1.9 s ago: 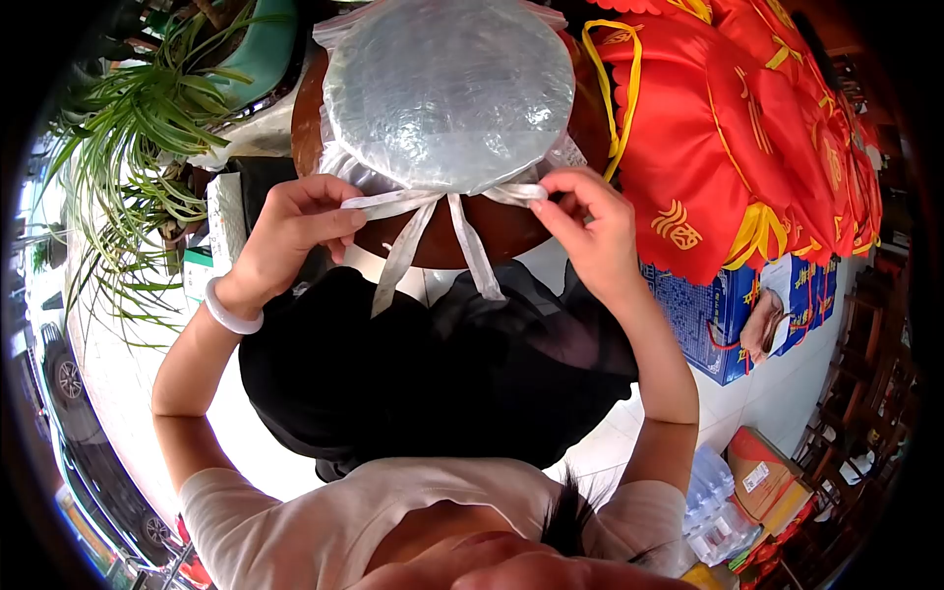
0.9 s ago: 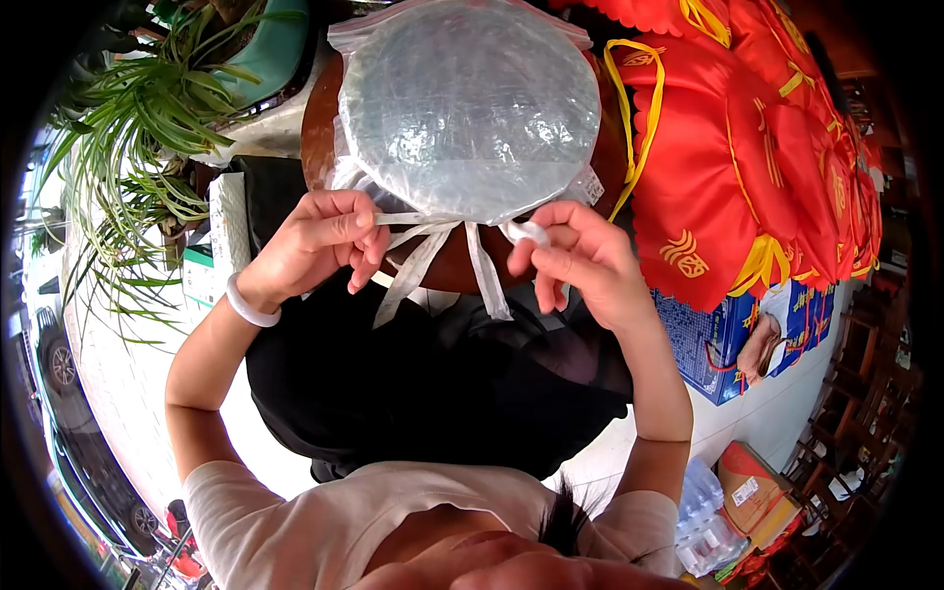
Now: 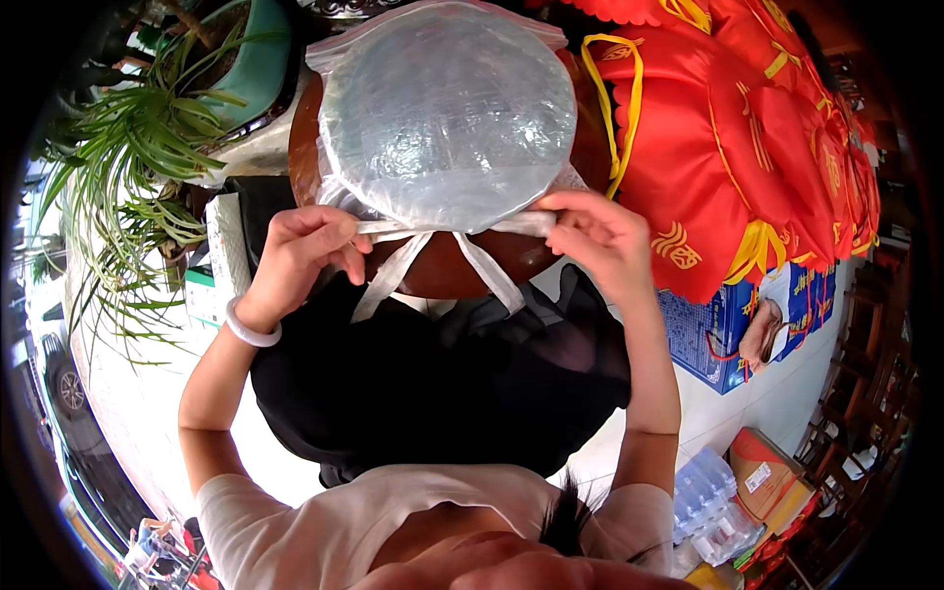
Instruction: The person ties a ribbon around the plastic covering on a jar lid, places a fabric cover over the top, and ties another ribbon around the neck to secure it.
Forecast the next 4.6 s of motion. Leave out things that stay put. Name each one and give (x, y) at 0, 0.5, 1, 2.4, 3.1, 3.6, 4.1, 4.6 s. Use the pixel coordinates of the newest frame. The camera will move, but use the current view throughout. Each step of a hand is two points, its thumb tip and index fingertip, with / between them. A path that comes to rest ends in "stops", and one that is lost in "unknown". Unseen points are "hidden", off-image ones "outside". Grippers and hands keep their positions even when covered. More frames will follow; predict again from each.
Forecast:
red fabric jar cover: (733, 136) (733, 136) (733, 136) (733, 136) (733, 136) (734, 137) (800, 61) outside
left hand: (343, 222)/(354, 237) (334, 247)/(337, 265) (364, 277)/(349, 288) (381, 311)/(362, 308) (378, 320)/(371, 309) (340, 235)/(342, 206) unknown
right hand: (563, 230)/(559, 202) (549, 366)/(541, 352) (545, 347)/(532, 331) (539, 345)/(525, 331) (541, 301)/(539, 287) (849, 205)/(855, 200) unknown

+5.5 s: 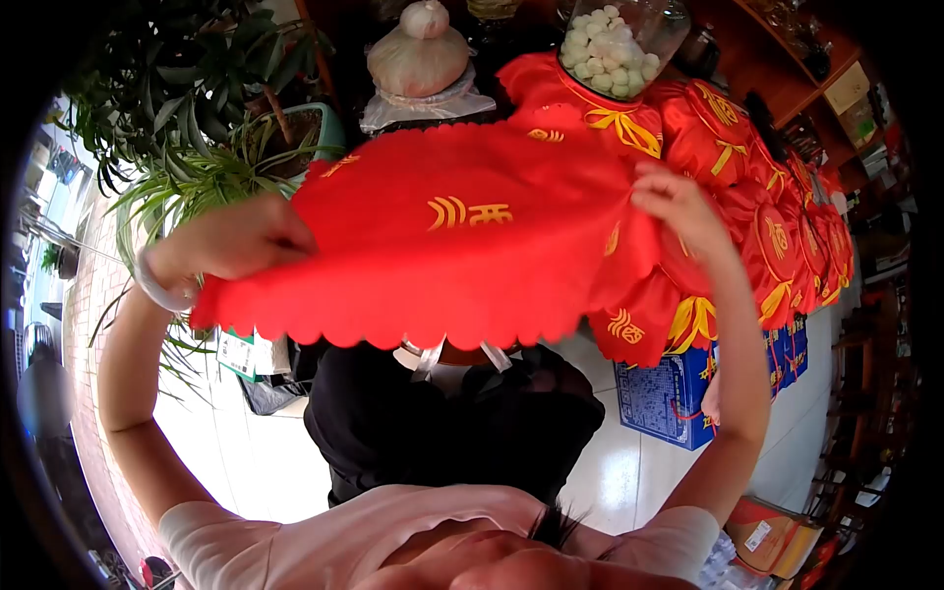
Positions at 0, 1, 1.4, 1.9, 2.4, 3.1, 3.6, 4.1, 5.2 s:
red fabric jar cover: (457, 229) (457, 264) (462, 261) (475, 253) (475, 250) (478, 257) stops
yellow ribbon: (583, 247) (583, 247) (583, 247) (583, 247) (601, 357) (608, 475) (571, 251) (570, 249) (599, 345)
left hand: (304, 262)/(300, 258) (372, 365)/(370, 356) (431, 304)/(429, 244) (442, 273)/(447, 221) (488, 310)/(498, 239) (490, 229)/(491, 187) (483, 171)/(479, 153) (486, 172)/(483, 157) (469, 176)/(472, 148)
right hand: (633, 203)/(628, 188) (576, 277)/(574, 272) (534, 184)/(530, 173) (549, 170)/(548, 156) (560, 315)/(562, 301) (626, 450)/(623, 444) (536, 146)/(534, 147) (548, 158)/(553, 159) (633, 340)/(634, 351)

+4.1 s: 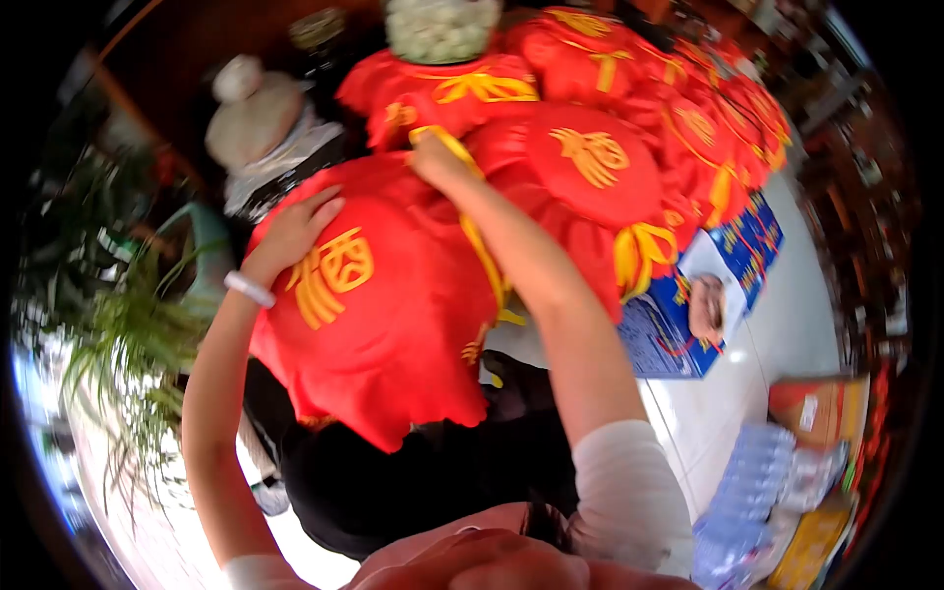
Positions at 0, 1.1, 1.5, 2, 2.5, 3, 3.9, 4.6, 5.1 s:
yellow ribbon: (478, 236) (527, 340) (518, 344) (573, 397) (554, 301) (379, 221) (292, 288) (349, 380) (311, 573)
left hand: (337, 205)/(335, 189) (305, 223)/(304, 191) (365, 251)/(350, 201) (558, 310)/(569, 299) (530, 176)/(549, 224) (266, 107)/(288, 161) (223, 284)/(221, 188) (179, 323)/(263, 388) (164, 554)/(266, 559)
right hand: (410, 156)/(418, 153) (564, 318)/(574, 327) (593, 214)/(590, 247) unknown

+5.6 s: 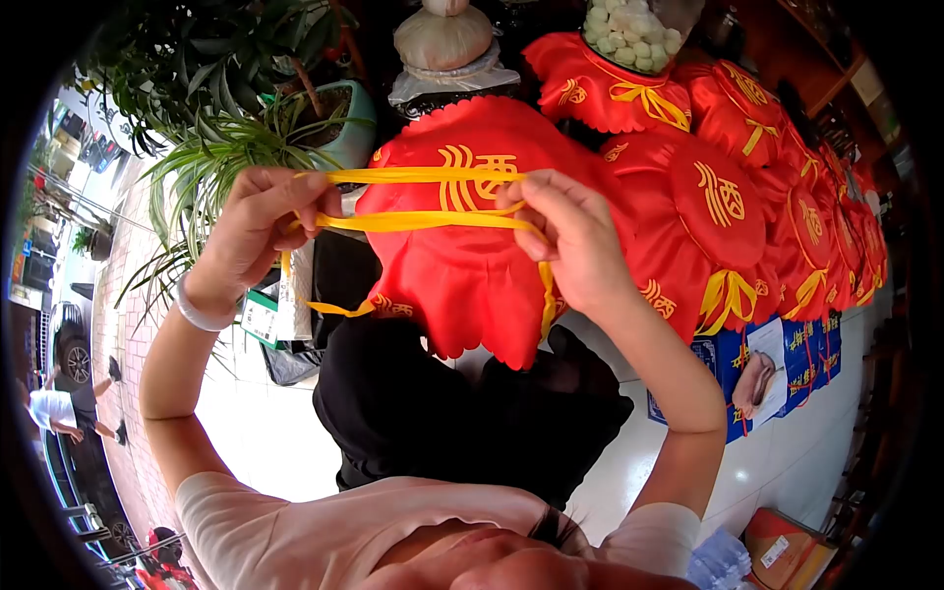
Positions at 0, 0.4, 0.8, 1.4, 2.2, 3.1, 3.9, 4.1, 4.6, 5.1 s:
yellow ribbon: (420, 206) (432, 191) (459, 254) (481, 155) (476, 260) (461, 267) (491, 271) (502, 271) (495, 278) (478, 285)
left hand: (314, 173)/(308, 222) (329, 171)/(324, 193) (374, 249)/(378, 244) (420, 126)/(422, 118) (408, 241)/(407, 194) (386, 271)/(371, 291) (408, 340)/(395, 357) (426, 369)/(429, 382) (423, 387)/(434, 369) (473, 299)/(478, 313)
right hand: (529, 187)/(514, 195) (536, 207)/(526, 201) (572, 227)/(549, 196) (555, 139)/(553, 125) (552, 253)/(560, 204) (561, 271)/(586, 280) (506, 344)/(507, 372) (470, 341)/(464, 357) (451, 348)/(446, 362) (446, 377)/(444, 393)

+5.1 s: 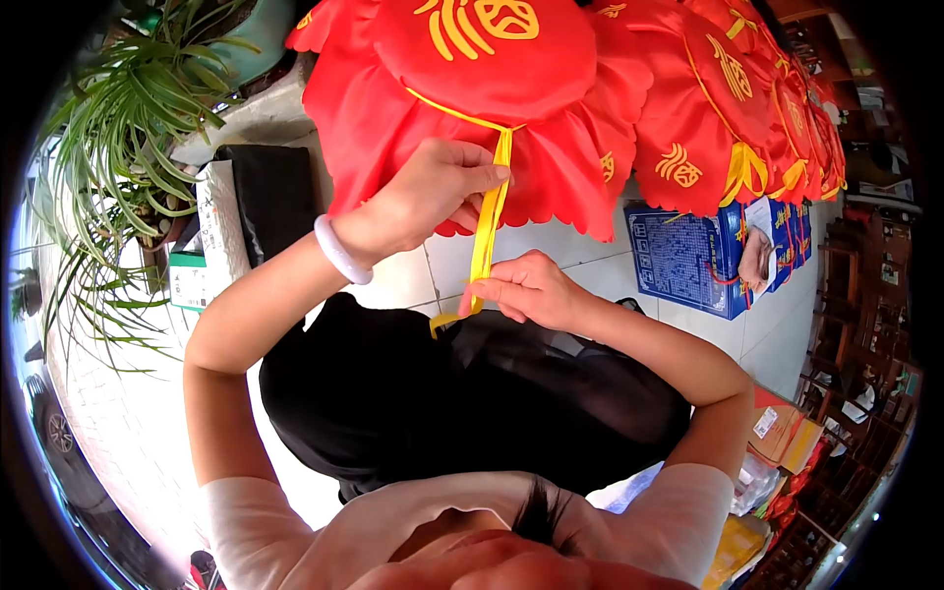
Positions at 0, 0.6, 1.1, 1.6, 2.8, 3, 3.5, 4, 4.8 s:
yellow ribbon: (503, 147) (479, 126) (504, 132) (488, 124) (477, 147) (479, 144) (510, 167) (520, 162) (526, 123)
left hand: (504, 167)/(506, 187) (415, 151)/(406, 171) (422, 184)/(429, 200) (380, 177)/(367, 199) (477, 275)/(476, 277) (479, 281)/(479, 289) (492, 237)/(490, 230) (519, 134)/(530, 158) (500, 128)/(509, 144)
right hand: (475, 286)/(472, 309) (613, 126)/(610, 129) (589, 120)/(589, 113) (591, 122)/(589, 119) (478, 236)/(478, 264) (482, 242)/(482, 266) (514, 247)/(514, 277) (562, 254)/(560, 261) (621, 125)/(631, 152)

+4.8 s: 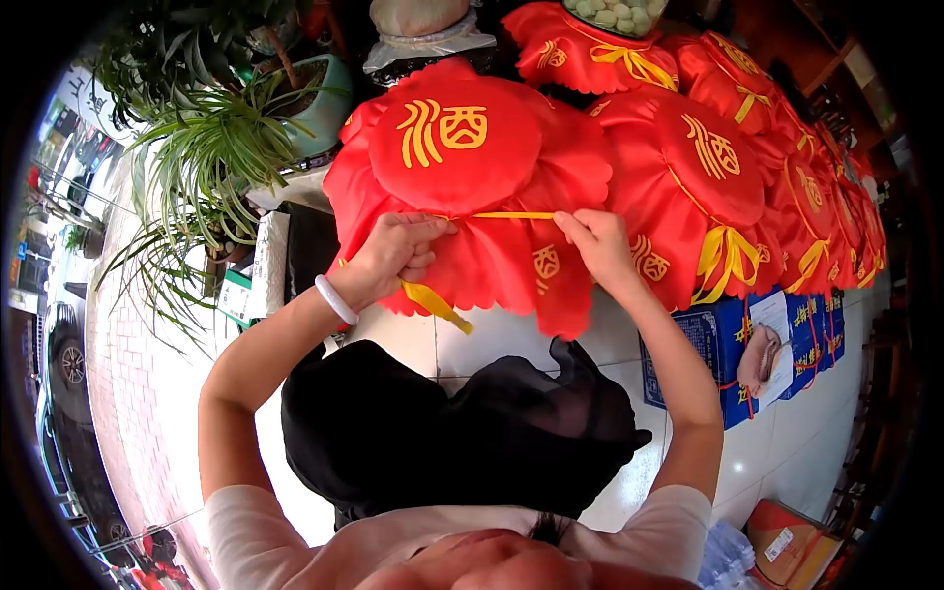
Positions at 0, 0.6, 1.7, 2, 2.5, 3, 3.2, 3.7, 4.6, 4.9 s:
yellow ribbon: (465, 217) (461, 235) (454, 236) (452, 234) (450, 229) (451, 233) (453, 230) (461, 243) (474, 258) (481, 259)
left hand: (439, 220)/(449, 233) (455, 230)/(463, 241) (453, 242)/(465, 251) (453, 243)/(462, 253) (452, 234)/(460, 244) (456, 248)/(465, 260) (452, 239)/(461, 243) (446, 240)/(454, 232) (447, 244)/(456, 241) (449, 243)/(458, 239)
right hand: (560, 216)/(575, 243) (499, 338)/(522, 341) (491, 238)/(478, 215) (495, 242)/(478, 210) (476, 239)/(478, 231) (486, 238)/(476, 214) (475, 237)/(482, 228) (477, 237)/(475, 234) (517, 347)/(527, 351) (651, 403)/(655, 398)

